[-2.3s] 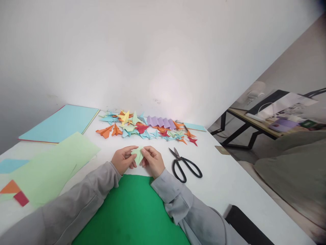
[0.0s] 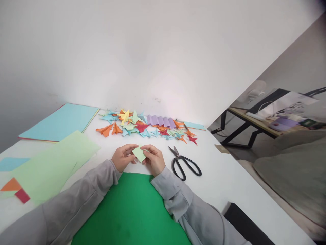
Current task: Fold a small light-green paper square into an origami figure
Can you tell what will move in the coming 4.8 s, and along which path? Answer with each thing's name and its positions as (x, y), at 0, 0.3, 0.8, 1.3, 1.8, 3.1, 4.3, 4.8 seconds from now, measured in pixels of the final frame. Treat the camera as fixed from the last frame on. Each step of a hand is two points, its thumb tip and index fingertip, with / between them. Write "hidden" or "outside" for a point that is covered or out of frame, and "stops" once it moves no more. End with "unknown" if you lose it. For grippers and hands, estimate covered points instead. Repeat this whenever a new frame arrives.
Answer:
left hand: (138, 157)/(138, 147) (137, 156)/(139, 146) (137, 156)/(139, 147) (138, 154)/(139, 149) (137, 152)/(138, 150) (138, 155)/(136, 145) (135, 147)/(138, 150) (138, 152)/(139, 155)
right hand: (143, 151)/(141, 149) (143, 151)/(142, 149) (142, 151)/(141, 149) (143, 149)/(139, 150) (140, 154)/(139, 149) (138, 155)/(142, 149) (138, 152)/(139, 153) (135, 157)/(138, 157)

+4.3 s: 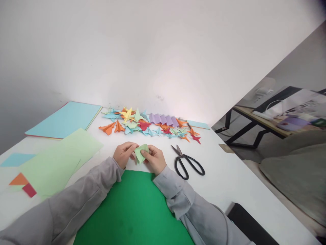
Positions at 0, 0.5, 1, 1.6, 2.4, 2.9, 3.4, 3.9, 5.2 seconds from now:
left hand: (138, 145)/(140, 148) (141, 150)/(142, 153) (140, 146)/(141, 152) (142, 147)/(137, 157) (141, 154)/(145, 146) (140, 154)/(142, 143) (141, 151)/(143, 146) (141, 149)/(142, 151) (141, 152)/(142, 147)

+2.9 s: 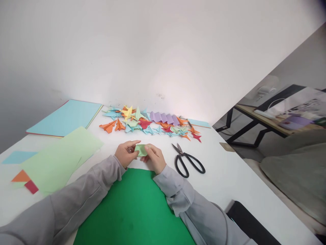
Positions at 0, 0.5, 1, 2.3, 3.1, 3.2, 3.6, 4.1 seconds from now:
left hand: (141, 152)/(143, 141) (141, 149)/(143, 144) (141, 147)/(142, 149) (141, 150)/(142, 145) (141, 150)/(141, 151) (140, 150)/(141, 151) (139, 152)/(144, 153) (141, 155)/(144, 157)
right hand: (144, 145)/(141, 152) (141, 148)/(143, 150) (142, 149)/(143, 150) (140, 150)/(142, 150) (141, 151)/(140, 151) (141, 152)/(139, 152) (141, 154)/(138, 154) (140, 155)/(136, 155)

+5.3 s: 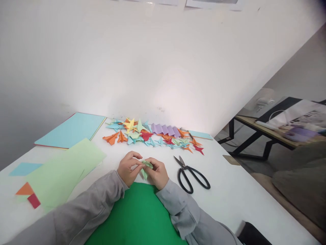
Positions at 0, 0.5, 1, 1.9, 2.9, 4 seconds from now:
small folded light-green paper: (146, 167) (145, 167) (145, 163) (145, 165) (141, 162) (144, 173)
left hand: (143, 163)/(144, 165) (143, 168)/(146, 170) (140, 161)/(141, 157) (141, 162)/(139, 162) (144, 160)/(138, 160) (143, 167)/(145, 165)
right hand: (143, 166)/(142, 166) (143, 168)/(140, 166) (145, 162)/(145, 162) (143, 166)/(144, 162) (146, 160)/(144, 160) (144, 171)/(142, 169)

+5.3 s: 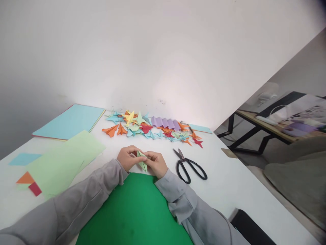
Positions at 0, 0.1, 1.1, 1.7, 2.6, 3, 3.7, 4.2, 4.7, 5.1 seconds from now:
small folded light-green paper: (142, 161) (141, 162) (142, 160) (143, 156) (142, 154) (146, 156) (146, 161) (147, 156) (147, 154) (147, 152)
left hand: (146, 158)/(144, 155) (145, 155)/(142, 156) (146, 155)/(143, 155) (144, 154)/(142, 146) (144, 154)/(138, 149) (148, 159)/(144, 163) (149, 161)/(145, 168) (150, 163)/(143, 165) (147, 159)/(143, 164) (146, 157)/(136, 161)
right hand: (141, 158)/(140, 159) (140, 158)/(139, 159) (142, 157)/(139, 158) (145, 152)/(142, 149) (144, 152)/(145, 153) (143, 154)/(147, 157) (143, 154)/(146, 159) (143, 154)/(144, 150) (142, 154)/(142, 147) (144, 151)/(142, 144)

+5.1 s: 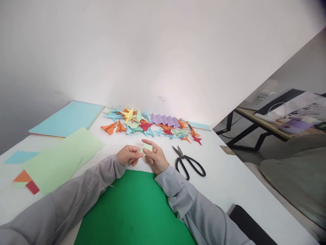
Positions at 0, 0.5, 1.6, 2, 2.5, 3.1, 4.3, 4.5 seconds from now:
small folded light-green paper: (146, 149) (146, 149) (147, 155) (147, 156) (148, 155) (149, 151) (146, 150) (145, 150)
left hand: (146, 154)/(135, 158) (145, 154)/(136, 157) (147, 153)/(143, 163) (148, 153)/(146, 164) (148, 157)/(146, 164) (149, 156)/(144, 162) (142, 145)/(141, 158) (146, 152)/(142, 159)
right hand: (143, 148)/(142, 141) (146, 146)/(143, 139) (144, 148)/(147, 154) (143, 148)/(147, 155) (141, 152)/(145, 156) (146, 146)/(147, 155) (149, 145)/(152, 158) (148, 146)/(150, 158)

